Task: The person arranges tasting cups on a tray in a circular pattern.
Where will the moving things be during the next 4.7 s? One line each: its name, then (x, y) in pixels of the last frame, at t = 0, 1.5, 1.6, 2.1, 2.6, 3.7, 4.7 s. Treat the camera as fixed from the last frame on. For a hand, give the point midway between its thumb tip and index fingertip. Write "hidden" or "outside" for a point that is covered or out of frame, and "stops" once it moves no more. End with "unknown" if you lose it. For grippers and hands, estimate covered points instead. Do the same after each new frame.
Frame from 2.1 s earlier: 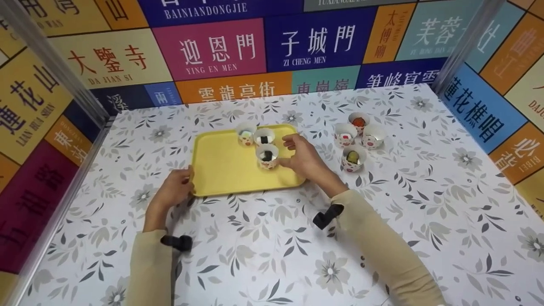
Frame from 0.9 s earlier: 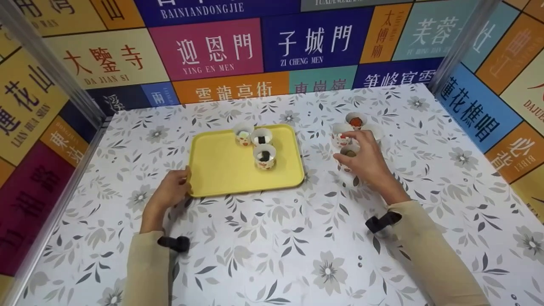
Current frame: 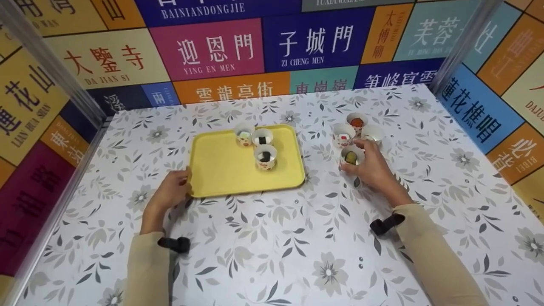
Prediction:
paper cup with olive-green food: (351, 158) (333, 158) (330, 157) (314, 157) (293, 164) (255, 174) (249, 172)
right hand: (353, 149) (335, 151) (332, 150) (316, 150) (294, 158) (261, 169) (262, 165)

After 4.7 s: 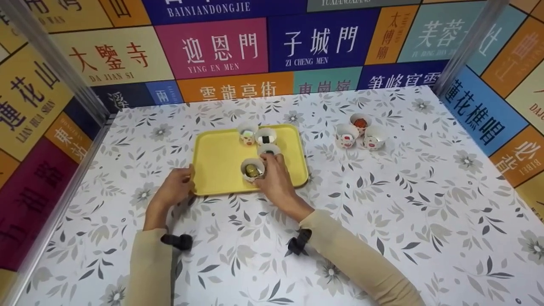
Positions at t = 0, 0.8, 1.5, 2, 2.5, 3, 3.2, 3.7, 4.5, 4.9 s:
paper cup with pale white food: (374, 138) (374, 138) (374, 138) (374, 138) (374, 138) (374, 138) (376, 137) (377, 137) (375, 125) (365, 124)
right hand: (265, 164) (272, 161) (323, 129) (354, 118) (378, 118) (381, 124) (381, 126) (384, 128) (382, 116) (370, 114)

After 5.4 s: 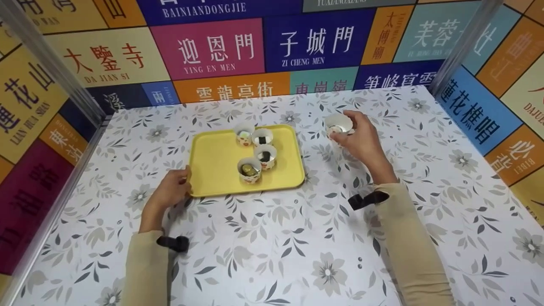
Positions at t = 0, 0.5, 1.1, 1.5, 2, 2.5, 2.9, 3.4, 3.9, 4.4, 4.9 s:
paper cup with pale white food: (338, 127) (315, 131) (284, 127) (264, 128) (248, 134) (235, 142) (229, 152) (225, 162) stops
right hand: (344, 120) (319, 123) (286, 119) (267, 120) (252, 126) (238, 136) (233, 147) (230, 156) (230, 157) (233, 144) (256, 132)

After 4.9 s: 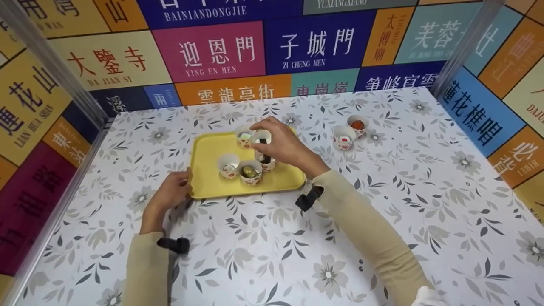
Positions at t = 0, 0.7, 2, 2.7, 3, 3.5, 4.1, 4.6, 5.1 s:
paper cup with red-and-white food: (343, 139) (343, 139) (343, 139) (344, 138) (344, 137) (341, 137) (337, 132) (330, 129) (319, 132)
right hand: (257, 134) (307, 123) (357, 125) (354, 134) (351, 135) (348, 133) (344, 129) (338, 125) (324, 127)

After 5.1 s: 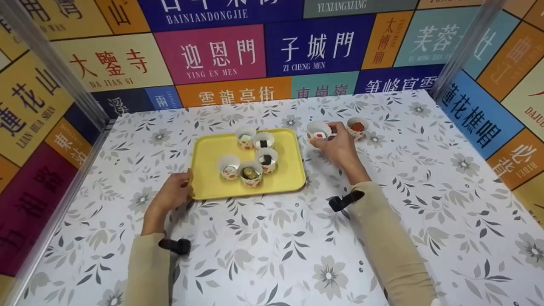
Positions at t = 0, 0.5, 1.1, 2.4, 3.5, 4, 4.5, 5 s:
paper cup with red-and-white food: (319, 133) (305, 134) (272, 128) (228, 135) (222, 145) (221, 152) stops
right hand: (324, 129) (311, 129) (277, 123) (232, 128) (228, 141) (230, 143) (230, 144) (239, 126)

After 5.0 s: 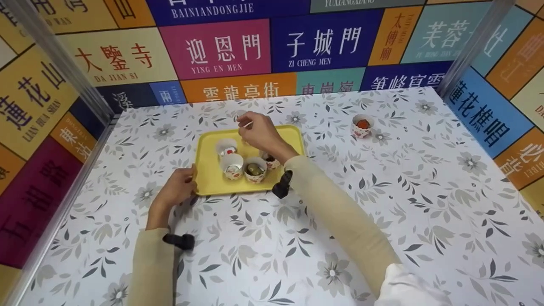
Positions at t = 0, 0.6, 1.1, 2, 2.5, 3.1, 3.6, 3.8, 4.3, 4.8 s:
paper cup with orange-red food: (362, 127) (362, 127) (362, 127) (362, 127) (362, 127) (362, 127) (362, 125) (362, 126) (358, 124) (341, 122)
right hand: (244, 122) (267, 112) (299, 112) (350, 105) (368, 108) (371, 116) (369, 120) (368, 121) (364, 118) (347, 116)

